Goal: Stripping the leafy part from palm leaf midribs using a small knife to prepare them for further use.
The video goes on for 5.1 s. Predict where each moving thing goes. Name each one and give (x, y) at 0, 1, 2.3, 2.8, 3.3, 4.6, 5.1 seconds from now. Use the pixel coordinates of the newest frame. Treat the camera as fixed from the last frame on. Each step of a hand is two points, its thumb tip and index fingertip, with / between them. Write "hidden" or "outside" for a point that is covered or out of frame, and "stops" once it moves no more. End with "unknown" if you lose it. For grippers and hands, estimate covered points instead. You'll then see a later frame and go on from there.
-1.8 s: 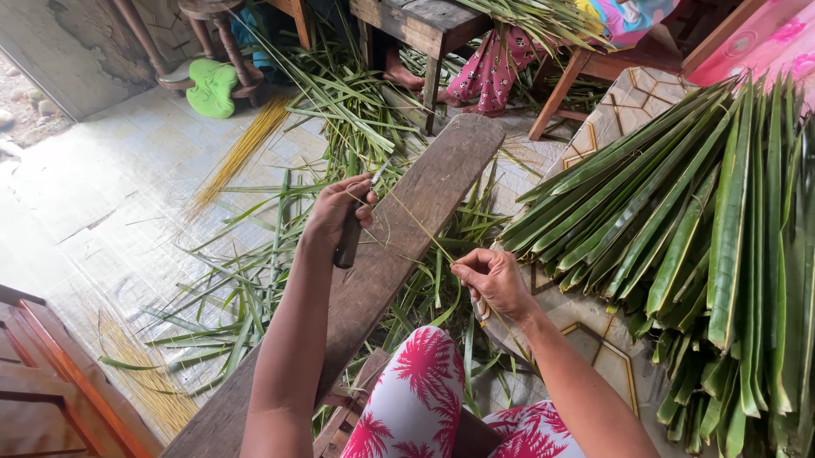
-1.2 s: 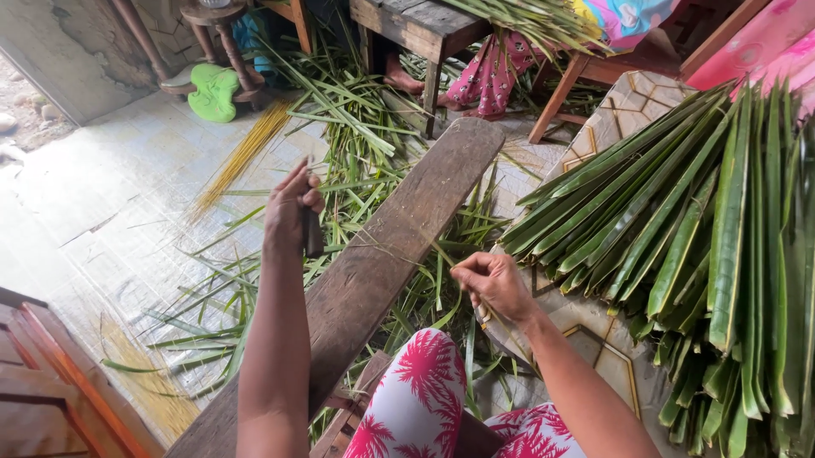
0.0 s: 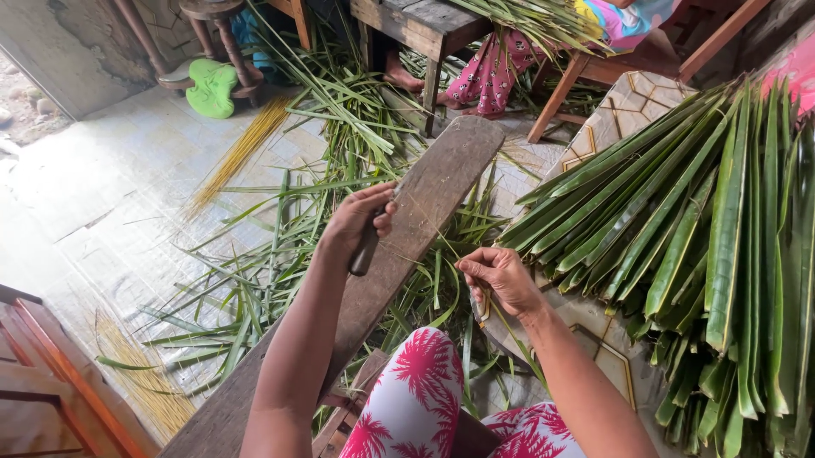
small knife with dark handle: (371, 237) (432, 265) (337, 217) (296, 222) (322, 230) (376, 241) (409, 273)
thin palm leaf midrib: (448, 246) (471, 243) (476, 326) hidden hidden (446, 196) (400, 156)
left hand: (389, 194)/(396, 183) (456, 241)/(463, 231) (337, 182)/(344, 173) (281, 190)/(285, 186) (332, 194)/(335, 194) (401, 202)/(413, 207) (434, 233)/(442, 236)
right hand: (459, 265)/(460, 266) (467, 252)/(471, 251) (503, 370)/(500, 382) unknown

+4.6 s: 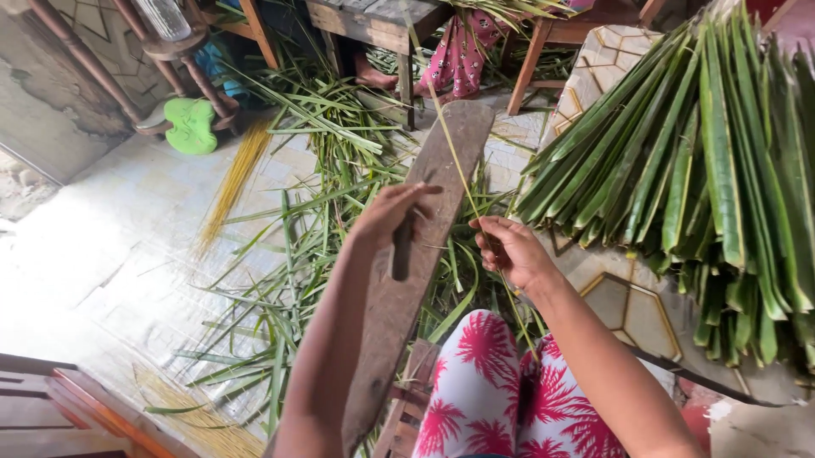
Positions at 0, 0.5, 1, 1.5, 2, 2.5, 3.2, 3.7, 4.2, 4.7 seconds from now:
small knife with dark handle: (405, 232) (440, 255) (425, 220) (459, 241) (472, 244) (471, 240) (393, 221) (458, 244) (468, 243) (413, 219)
thin palm leaf midrib: (461, 176) (409, 149) (415, 155) (457, 102) (433, 121) (428, 134) (399, 175) (419, 123) (411, 146) (386, 156)
left hand: (422, 190)/(432, 193) (456, 213)/(463, 215) (432, 168)/(441, 171) (466, 204)/(472, 203) (485, 210)/(488, 200) (484, 216)/(487, 208) (392, 179)/(391, 171) (475, 211)/(477, 199) (476, 209)/(475, 200) (409, 182)/(408, 174)
right hand: (482, 220)/(476, 225) (471, 217)/(469, 223) (517, 247)/(504, 241) (527, 216)/(517, 209) (499, 210)/(494, 213) (498, 214)/(493, 220) (491, 234)/(485, 240) (501, 214)/(493, 214) (498, 216)/(491, 211) (490, 225)/(483, 222)

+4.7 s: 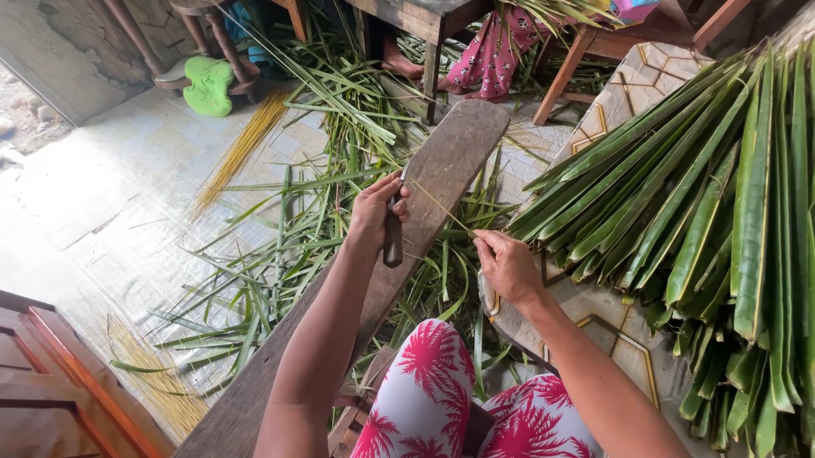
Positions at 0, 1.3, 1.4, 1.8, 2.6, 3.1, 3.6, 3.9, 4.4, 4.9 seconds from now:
small knife with dark handle: (395, 221) (426, 246) (416, 238) (391, 224) (438, 258) (428, 251) (377, 224) (344, 209) (414, 252) (429, 258)
thin palm leaf midrib: (376, 149) (383, 145) (384, 150) (377, 162) (398, 132) (399, 142) (375, 162) (362, 174) (388, 138) (394, 148)
left hand: (397, 181)/(398, 172) (443, 208)/(446, 205) (427, 201)/(432, 199) (400, 185)/(402, 185) (456, 224)/(459, 216) (450, 216)/(454, 210) (385, 183)/(387, 178) (339, 167)/(339, 165) (437, 211)/(442, 209) (450, 220)/(453, 212)

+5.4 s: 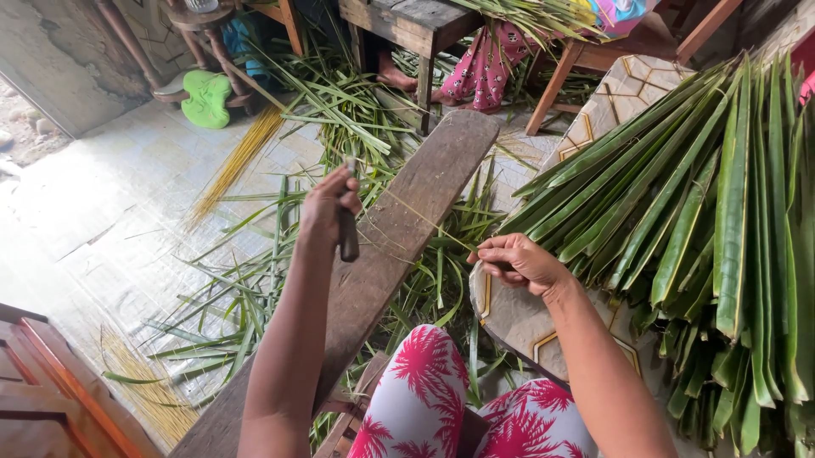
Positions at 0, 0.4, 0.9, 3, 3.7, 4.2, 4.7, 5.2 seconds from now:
small knife with dark handle: (348, 216) (409, 248) (433, 257) (371, 236) (421, 263) (415, 261) (417, 259) (389, 224)
thin palm leaf midrib: (363, 176) (388, 157) (386, 164) hidden (515, 293) (484, 357) (512, 329) (470, 259)
left hand: (345, 174)/(348, 166) (420, 205)/(425, 204) (445, 223)/(448, 214) (373, 196)/(384, 186) (442, 234)/(453, 225) (436, 230)/(438, 227) (435, 228)/(437, 224) (390, 197)/(395, 183)
right hand: (476, 253)/(473, 255) (483, 237)/(479, 230) (480, 238)/(473, 231) unknown

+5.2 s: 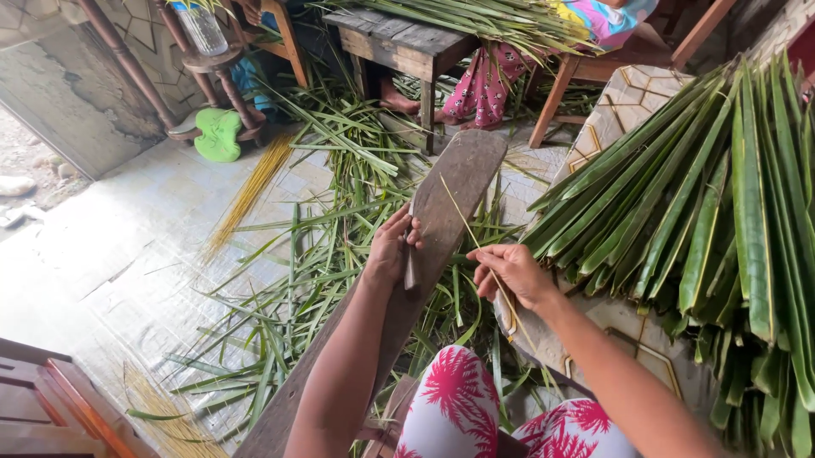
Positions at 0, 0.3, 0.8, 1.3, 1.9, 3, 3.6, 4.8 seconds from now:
small knife with dark handle: (410, 244) (432, 267) (430, 268) (408, 261) (388, 253) (436, 277) (399, 253) (399, 249)
thin palm leaf midrib: (494, 274) (493, 268) (490, 271) (486, 281) (481, 284) (492, 264) (486, 276) (490, 272)
left hand: (410, 218)/(413, 205) (443, 235)/(451, 220) (448, 238)/(454, 228) (421, 227)/(423, 220) (401, 217)/(402, 210) (454, 244)/(461, 234) (402, 216)/(404, 207) (403, 216)/(405, 204)
right hand: (479, 259)/(471, 260) (482, 257)/(472, 254) (483, 266)/(472, 261) (479, 277)/(467, 270) (476, 282)/(465, 276) (487, 264)/(480, 257) (480, 272)/(471, 269) (483, 270)/(473, 266)

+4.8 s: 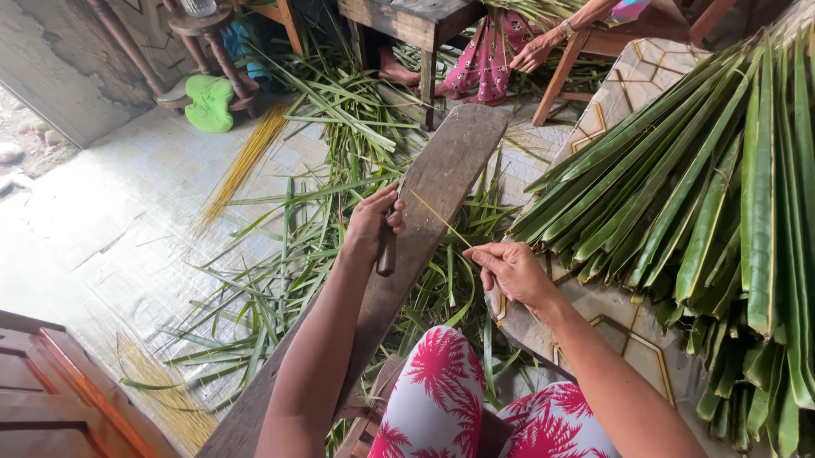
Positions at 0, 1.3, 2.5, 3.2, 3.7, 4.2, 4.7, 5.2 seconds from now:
small knife with dark handle: (388, 232) (426, 263) (426, 264) (378, 234) (364, 235) (422, 266) (379, 234) (423, 264)
left hand: (394, 197)/(397, 184) (445, 226)/(451, 213) (452, 230)/(456, 223) (388, 194)/(391, 190) (369, 196)/(372, 190) (447, 230)/(453, 221) (381, 192)/(385, 186) (447, 228)/(454, 220)

